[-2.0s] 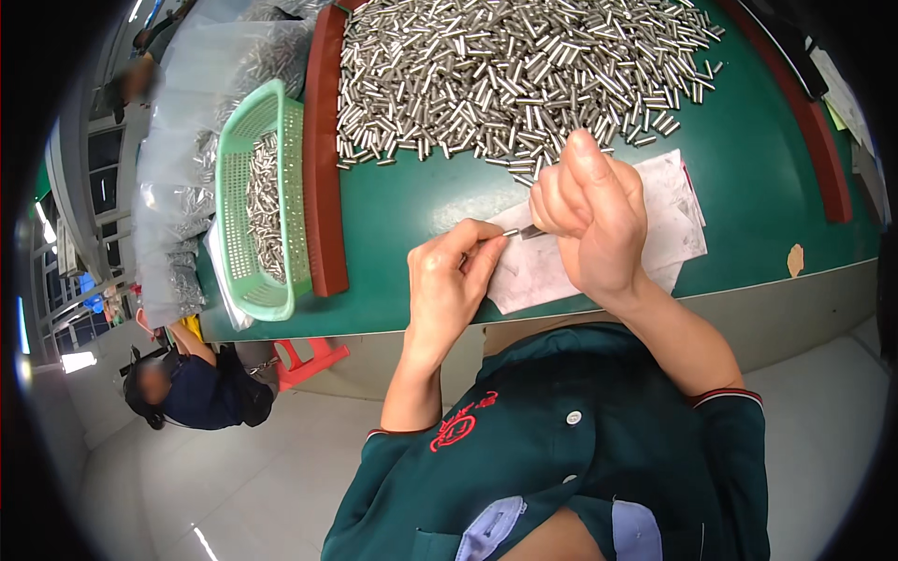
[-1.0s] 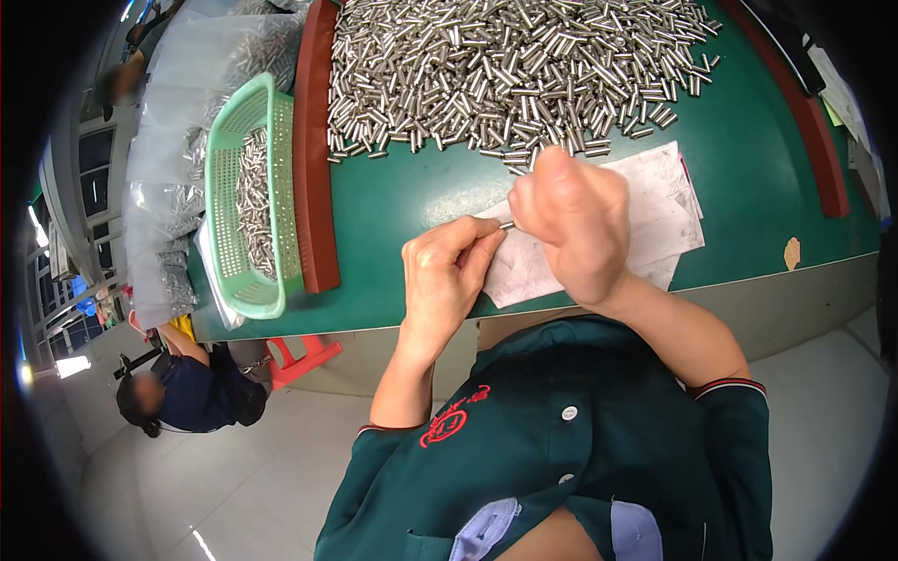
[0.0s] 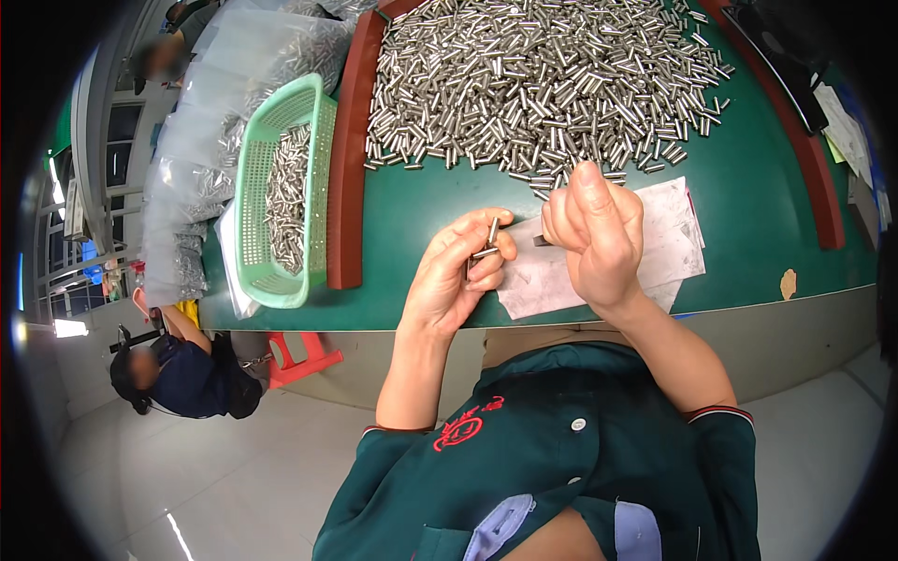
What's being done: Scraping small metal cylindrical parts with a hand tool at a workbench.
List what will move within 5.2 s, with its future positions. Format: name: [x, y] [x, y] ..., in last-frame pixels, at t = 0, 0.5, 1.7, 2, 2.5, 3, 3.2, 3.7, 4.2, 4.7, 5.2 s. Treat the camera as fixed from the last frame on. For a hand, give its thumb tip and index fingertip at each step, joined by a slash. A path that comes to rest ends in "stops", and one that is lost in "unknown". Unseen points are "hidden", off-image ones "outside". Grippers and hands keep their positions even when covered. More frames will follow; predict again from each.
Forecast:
small steel cylinder: hidden hidden [522, 240] [523, 240] [488, 223] [482, 218] [478, 215] hidden hidden hidden hidden
small steel cylinder: hidden hidden [483, 180] [483, 180] [483, 180] [483, 180] [483, 180] [480, 189] [503, 228] [494, 228] [518, 249]
left hand: [478, 225]/[503, 219] [470, 175]/[457, 178] [509, 249]/[504, 244] [509, 250]/[504, 247] [482, 233]/[478, 231] [469, 218]/[489, 210] [457, 207]/[485, 208] [472, 196]/[466, 191] [494, 233]/[490, 230] [480, 228]/[485, 229] [504, 246]/[495, 246]

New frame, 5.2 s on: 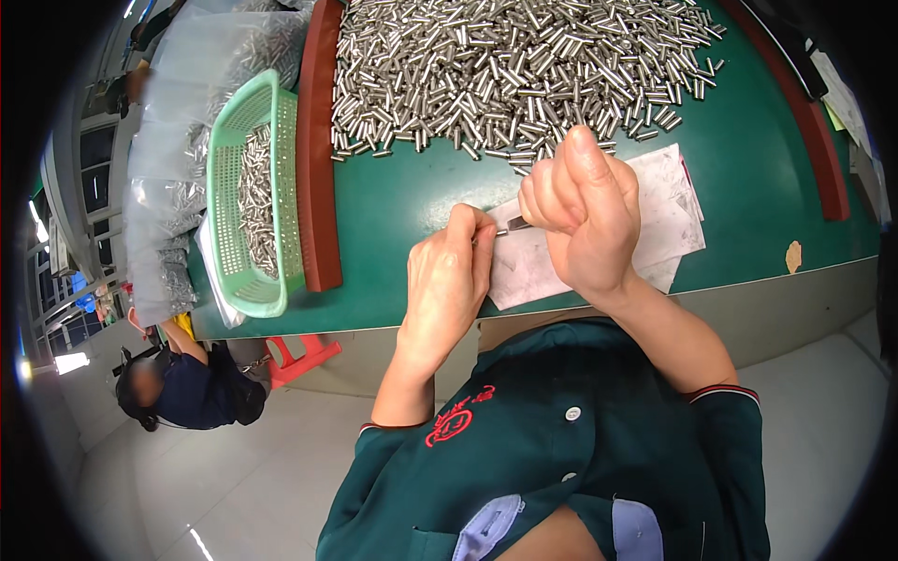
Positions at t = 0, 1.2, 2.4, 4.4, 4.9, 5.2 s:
metal hand scraper: [518, 223] [495, 229] [517, 233] stops
small steel cylinder: [501, 233] [500, 232] [501, 236] [455, 214] [448, 218] hidden
left hand: [487, 230]/[476, 232] [489, 234]/[480, 237] [494, 240]/[484, 243] [436, 205]/[466, 202] [426, 210]/[457, 206] [206, 238]/[208, 221]
right hand: [573, 134]/[580, 209] [541, 169]/[551, 239] [582, 139]/[580, 219] [578, 145]/[580, 220] unknown

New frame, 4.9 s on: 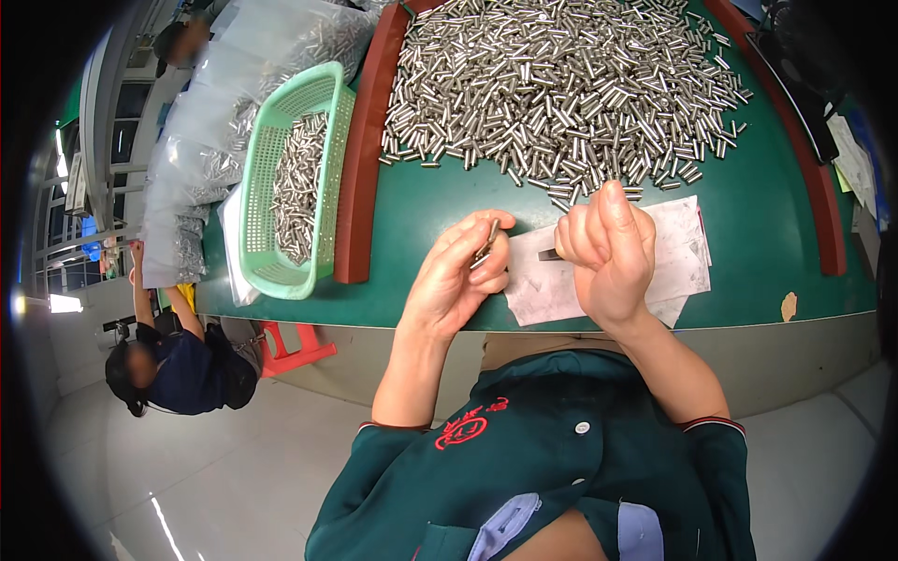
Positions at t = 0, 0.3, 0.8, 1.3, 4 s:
left hand: [473, 220]/[499, 222] [258, 202]/[261, 187] [512, 191]/[493, 173] [501, 199]/[495, 182] [523, 257]/[519, 254]

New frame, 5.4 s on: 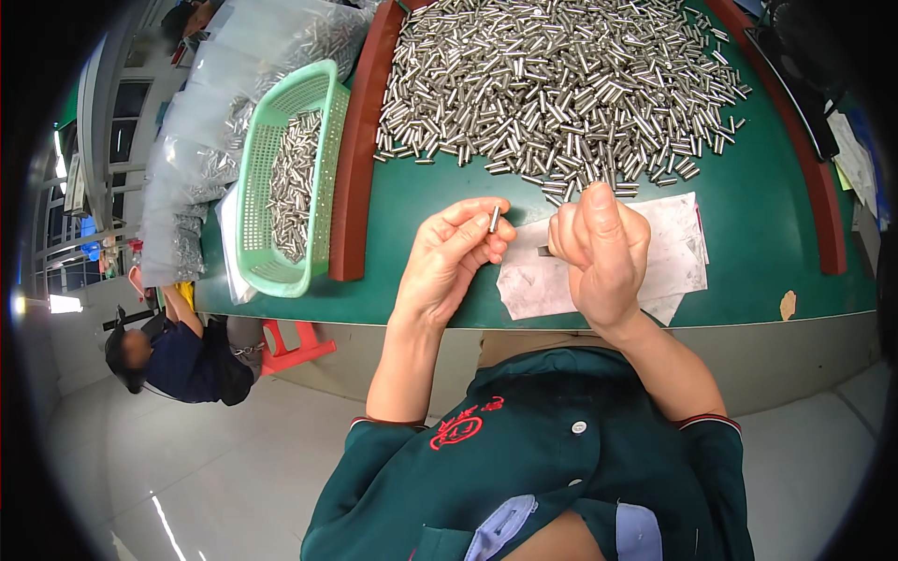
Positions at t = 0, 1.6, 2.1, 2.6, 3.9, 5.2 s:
small steel cylinder: hidden [522, 199] [499, 206] [494, 206] [535, 252] [497, 220]
left hand: [482, 215]/[500, 209] [533, 207]/[525, 191] [493, 214]/[487, 203] [489, 214]/[495, 203] [522, 259]/[517, 257] [485, 213]/[505, 212]

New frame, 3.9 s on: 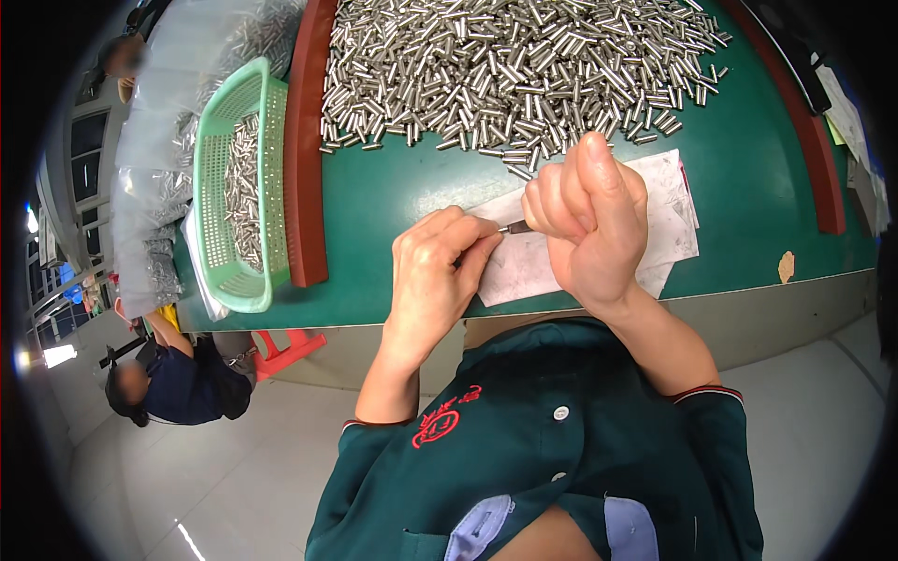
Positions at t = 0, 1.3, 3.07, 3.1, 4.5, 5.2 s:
small steel cylinder: [502, 230] [455, 200] hidden hidden hidden hidden
small steel cylinder: hidden hidden [458, 203] [467, 211] [499, 231] [462, 206]
left hand: [489, 240]/[483, 239] [440, 195]/[463, 190] [453, 209]/[447, 207] [459, 216]/[454, 214] [490, 237]/[479, 238] [446, 198]/[464, 203]
right hand: [598, 136]/[590, 218] [565, 148]/[566, 220] [573, 146]/[576, 223] [573, 144]/[576, 222] [560, 158]/[561, 236] [566, 150]/[567, 223]

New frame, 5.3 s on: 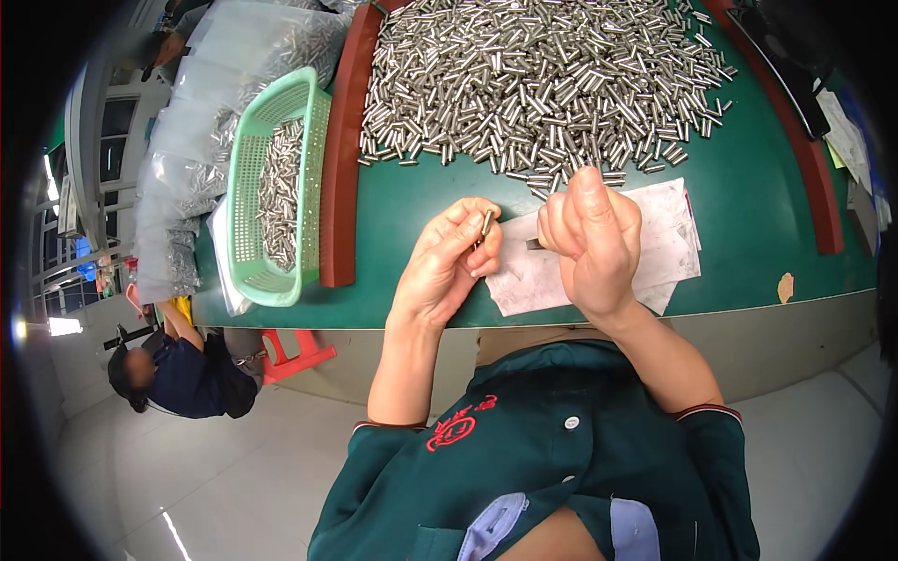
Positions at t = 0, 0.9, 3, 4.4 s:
small steel cylinder: hidden hidden [494, 171] [480, 216]
left hand: [476, 214]/[493, 214] [486, 172]/[475, 175] [482, 172]/[484, 164] [479, 219]/[486, 209]

